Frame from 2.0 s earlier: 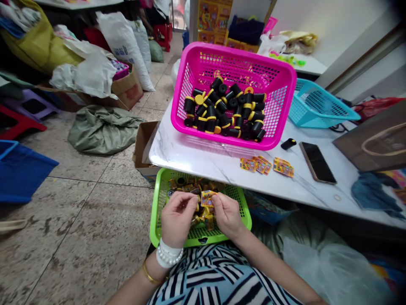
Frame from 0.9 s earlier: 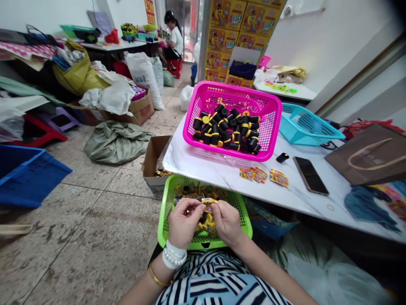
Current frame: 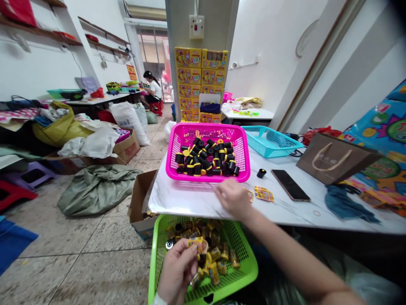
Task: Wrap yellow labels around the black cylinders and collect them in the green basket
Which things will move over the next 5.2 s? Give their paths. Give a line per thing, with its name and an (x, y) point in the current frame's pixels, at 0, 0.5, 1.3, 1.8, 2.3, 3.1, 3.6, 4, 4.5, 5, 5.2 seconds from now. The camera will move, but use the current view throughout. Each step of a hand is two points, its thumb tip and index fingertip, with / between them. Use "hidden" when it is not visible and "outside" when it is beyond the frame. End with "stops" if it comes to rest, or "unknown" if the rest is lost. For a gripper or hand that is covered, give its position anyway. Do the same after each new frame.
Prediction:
yellow printed sleeve label: (199, 245) (195, 245) (202, 231) (199, 228) (200, 230) (200, 238) (203, 235) (206, 240) (202, 242) (205, 247) (206, 244)
black cylinder with yellow cap: hidden hidden hidden (211, 223) (210, 227) (211, 236) (214, 238) (209, 240) (204, 243) (206, 246) (207, 244)
left hand: (198, 243)/(197, 250) (193, 240)/(193, 246) (200, 233)/(200, 234) (200, 228)/(199, 230) (198, 228)/(201, 233) (204, 244)/(204, 235) (211, 241)/(208, 235) (216, 241)/(211, 240) (212, 243)/(210, 239) (211, 248)/(209, 241) (213, 248)/(212, 239)
right hand: (216, 190)/(217, 194) (218, 173)/(216, 167) (215, 203)/(215, 199) (213, 228)/(207, 219) (210, 230)/(206, 222) (212, 244)/(207, 228) (214, 247)/(211, 225) (209, 256)/(209, 223) (211, 251)/(209, 237) (212, 255)/(211, 239) (212, 249)/(212, 240)

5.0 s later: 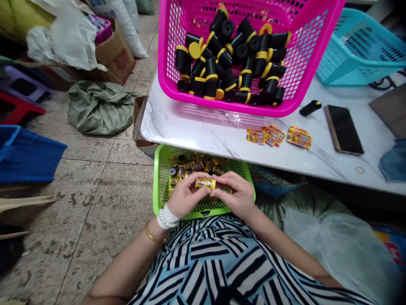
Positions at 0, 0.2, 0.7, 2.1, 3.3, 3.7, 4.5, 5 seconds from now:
yellow printed sleeve label: (256, 136) (256, 136) (256, 136) (256, 136) (232, 146) (230, 151) (230, 151) (234, 160)
left hand: (211, 186)/(210, 178) (213, 186)/(213, 177) (208, 177)/(208, 184) (213, 181)/(206, 179) (232, 144)/(224, 145) (230, 144)/(232, 140) (232, 151)/(226, 152) (219, 154)/(218, 160)
right hand: (212, 191)/(213, 177) (212, 187)/(213, 177) (215, 188)/(212, 182) (241, 163)/(239, 154) (240, 140)/(238, 145) (242, 142)/(234, 137) (226, 157)/(234, 156) (238, 150)/(232, 163)

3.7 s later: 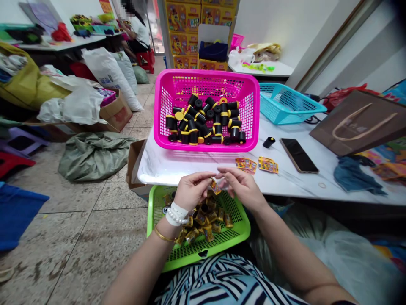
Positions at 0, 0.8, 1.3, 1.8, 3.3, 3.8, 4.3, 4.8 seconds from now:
yellow printed sleeve label: (216, 185) (216, 185) (221, 192) (213, 196) (203, 206) (192, 194) (200, 193) (199, 194)
black cylinder with yellow cap: (235, 133) (235, 133) (235, 133) (235, 133) (234, 134) (224, 129) (212, 187) (210, 191)
left hand: (214, 180)/(216, 176) (215, 186)/(212, 186) (206, 190)/(207, 194) (205, 199)/(209, 195) (199, 203)/(201, 206) (191, 195)/(192, 195) (198, 194)/(199, 191) (196, 194)/(197, 193)
right hand: (221, 177)/(217, 173) (211, 191)/(219, 189) (220, 184)/(219, 196) (217, 190)/(218, 200) (224, 135)/(230, 132) (217, 133)/(221, 127) (214, 190)/(215, 184) (209, 198)/(214, 189)

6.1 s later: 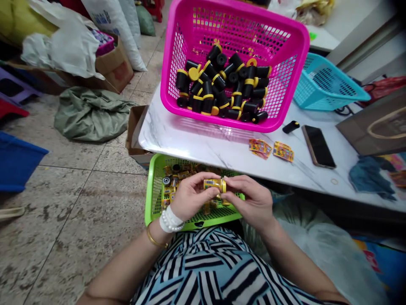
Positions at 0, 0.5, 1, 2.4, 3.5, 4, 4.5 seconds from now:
yellow printed sleeve label: (213, 185) (212, 194) (214, 196) (204, 193) hidden hidden hidden
black cylinder with yellow cap: (215, 186) (214, 194) (216, 198) (203, 195) hidden hidden hidden
black cylinder with yellow cap: (261, 117) (261, 117) (261, 117) (261, 117) (260, 111) (309, 133) (304, 132)
left hand: (220, 190)/(221, 179) (221, 208)/(221, 185) (212, 193)/(214, 192) (205, 182)/(203, 195) (198, 193)/(192, 188) unknown
right hand: (225, 197)/(225, 184) (218, 200)/(222, 189) (225, 201)/(223, 195) (211, 188)/(206, 190) (264, 114)/(264, 106) (305, 137)/(307, 138) (304, 118)/(294, 121)

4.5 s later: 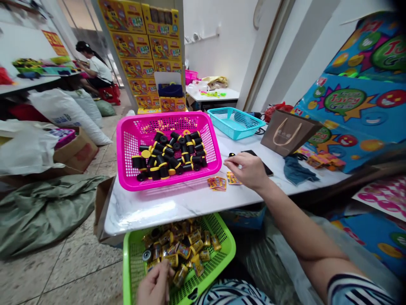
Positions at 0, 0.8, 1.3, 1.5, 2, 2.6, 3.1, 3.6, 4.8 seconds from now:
black cylinder with yellow cap: hidden (183, 236) (182, 202) (181, 201) (186, 201) (186, 201) (186, 201) (186, 201) (190, 211)
yellow printed sleeve label: hidden (214, 186) (212, 182) (213, 181) (191, 236) (189, 251) (183, 251) (186, 252) (178, 257)
right hand: (226, 163)/(225, 164) (185, 249)/(181, 239) (214, 185)/(214, 184) (213, 184)/(213, 187) (198, 246)/(192, 241) (190, 254)/(197, 262) (188, 251)/(192, 254) (190, 246)/(196, 257) (190, 218)/(186, 207)

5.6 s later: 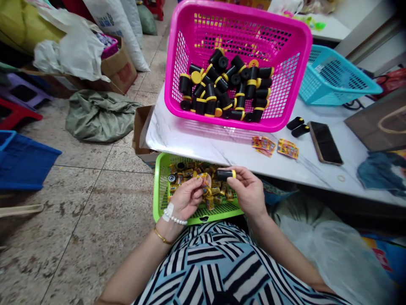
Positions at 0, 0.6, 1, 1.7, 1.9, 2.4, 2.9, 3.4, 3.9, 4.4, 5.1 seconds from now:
black cylinder with yellow cap: (226, 175) (218, 183) (215, 188) (213, 187) (214, 190) (212, 194) (212, 196) (211, 191) (210, 189) (214, 194) hidden
yellow printed sleeve label: (205, 180) (207, 183) (204, 187) (209, 187) (212, 191) (208, 194) (211, 196) (209, 190) (208, 188) (213, 193) hidden
left hand: (205, 180)/(205, 180) (204, 180)/(203, 184) (205, 184)/(202, 187) (219, 187)/(220, 190) (213, 184)/(215, 188) (215, 199)/(213, 190) (214, 203)/(212, 193) (213, 191)/(214, 187) (215, 191)/(212, 188) (213, 187)/(214, 197) (207, 181)/(204, 181)
right hand: (225, 179)/(225, 172) (217, 187)/(221, 181) (212, 196)/(216, 185) (214, 196)/(215, 182) (218, 196)/(215, 186) (217, 203)/(219, 193) (216, 210)/(220, 197) (219, 188)/(215, 196) (214, 194)/(215, 193) (219, 199)/(218, 194) (252, 168)/(251, 156)

